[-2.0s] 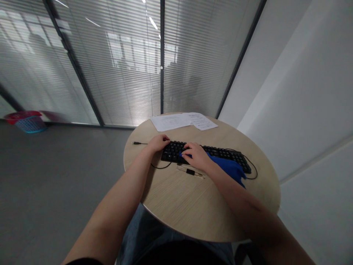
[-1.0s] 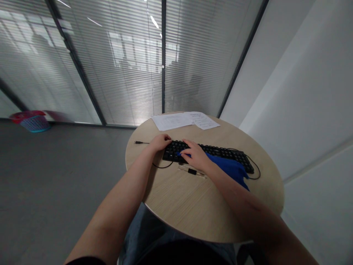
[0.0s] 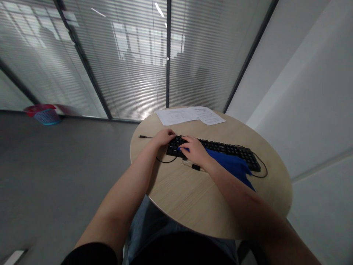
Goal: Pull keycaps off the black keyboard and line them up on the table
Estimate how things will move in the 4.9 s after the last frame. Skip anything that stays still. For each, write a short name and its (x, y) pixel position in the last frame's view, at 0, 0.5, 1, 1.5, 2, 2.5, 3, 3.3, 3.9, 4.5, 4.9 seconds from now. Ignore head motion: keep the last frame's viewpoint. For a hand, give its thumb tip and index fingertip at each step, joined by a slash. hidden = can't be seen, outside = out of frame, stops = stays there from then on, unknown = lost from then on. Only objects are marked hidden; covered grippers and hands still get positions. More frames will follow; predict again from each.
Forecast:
blue cloth: (230, 164) (227, 164) (227, 165) (226, 164) (227, 164) (227, 163) (226, 163) (225, 163) (227, 164) (220, 163) (222, 162)
left hand: (174, 136)/(174, 136) (174, 137)/(174, 137) (173, 136)/(174, 137) (174, 136)/(174, 137) (174, 136)/(174, 136) (174, 134)/(174, 136) (174, 131)/(174, 136) (174, 129)/(174, 136) (175, 131)/(175, 137) (172, 126)/(175, 136) (172, 137)/(175, 137)
right hand: (181, 149)/(178, 149) (179, 143)/(181, 144) (181, 148)/(178, 151) (181, 148)/(177, 149) (181, 149)/(177, 149) (179, 152)/(176, 149) (180, 153)/(176, 149) (176, 154)/(173, 151) (182, 149)/(179, 149) (173, 153)/(170, 149) (178, 151)/(175, 151)

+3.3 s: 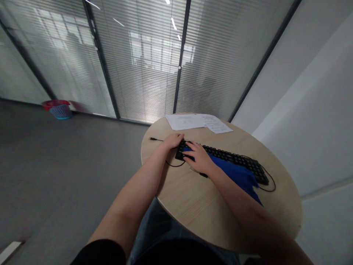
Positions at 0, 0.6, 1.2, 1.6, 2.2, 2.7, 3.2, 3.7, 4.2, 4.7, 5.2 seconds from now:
left hand: (184, 134)/(183, 141) (185, 135)/(184, 141) (183, 131)/(184, 140) (182, 141)/(184, 141) stops
right hand: (185, 158)/(182, 155) (191, 153)/(188, 153) (183, 157)/(179, 152) (187, 155)/(184, 155) (185, 155)/(182, 154) (188, 154)/(184, 155) (182, 155)/(177, 152) (183, 159)/(178, 157) stops

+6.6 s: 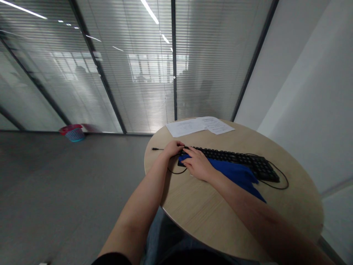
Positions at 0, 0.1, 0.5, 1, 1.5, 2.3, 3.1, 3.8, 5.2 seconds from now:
blue cloth: (233, 172) (234, 172) (233, 173) (234, 171) (234, 171) (224, 171) (237, 172) stops
right hand: (185, 164)/(181, 163) (185, 164)/(181, 164) (185, 164)/(181, 163) (190, 163)/(185, 162) (190, 164)/(186, 164) (213, 138)/(211, 143) (198, 156)/(198, 154) (199, 163)/(195, 163) (201, 160)/(199, 160)

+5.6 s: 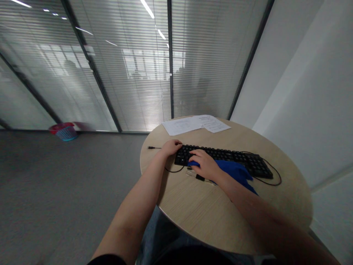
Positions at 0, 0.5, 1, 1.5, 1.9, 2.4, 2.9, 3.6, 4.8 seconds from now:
blue cloth: (232, 169) (232, 169) (231, 169) (231, 169) (232, 170) (229, 184) (236, 185) (235, 171) (242, 164)
right hand: (193, 165)/(189, 163) (195, 160)/(193, 159) (190, 166)/(186, 162) (192, 164)/(187, 162) (191, 165)/(187, 162) (206, 165)/(203, 165) (218, 165)/(216, 167) (194, 166)/(190, 163) (257, 127)/(252, 131)

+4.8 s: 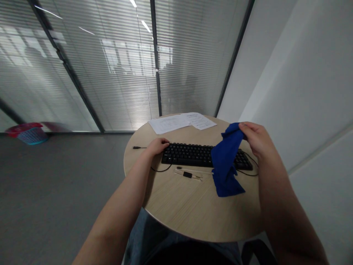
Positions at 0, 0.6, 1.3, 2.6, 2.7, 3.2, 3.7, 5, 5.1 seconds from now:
blue cloth: (226, 160) (245, 174) (231, 183) stops
right hand: (238, 125)/(234, 128) (245, 127)/(242, 128) (208, 163)/(206, 162) (209, 163)/(206, 164) (208, 162)/(205, 163) (207, 162)/(204, 162) (208, 162)/(204, 162) (210, 161)/(209, 164) (210, 160)/(208, 162)

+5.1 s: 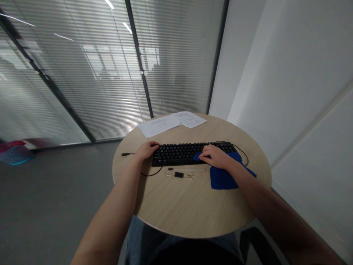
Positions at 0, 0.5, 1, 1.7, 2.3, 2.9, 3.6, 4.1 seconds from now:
blue cloth: (223, 177) (223, 177) (225, 173) (225, 175) (225, 175) (225, 169) (226, 175) (226, 175)
left hand: (158, 147)/(159, 146) (158, 146)/(159, 146) (158, 146)/(159, 146) (166, 146)/(165, 143) (174, 151)/(175, 145) (176, 153)/(175, 145) stops
right hand: (200, 158)/(199, 161) (201, 160)/(201, 161) (213, 153)/(210, 154) (207, 158)/(205, 159) (208, 158)/(206, 157) (218, 143)/(218, 144) (215, 156)/(212, 159) (214, 156)/(211, 158)

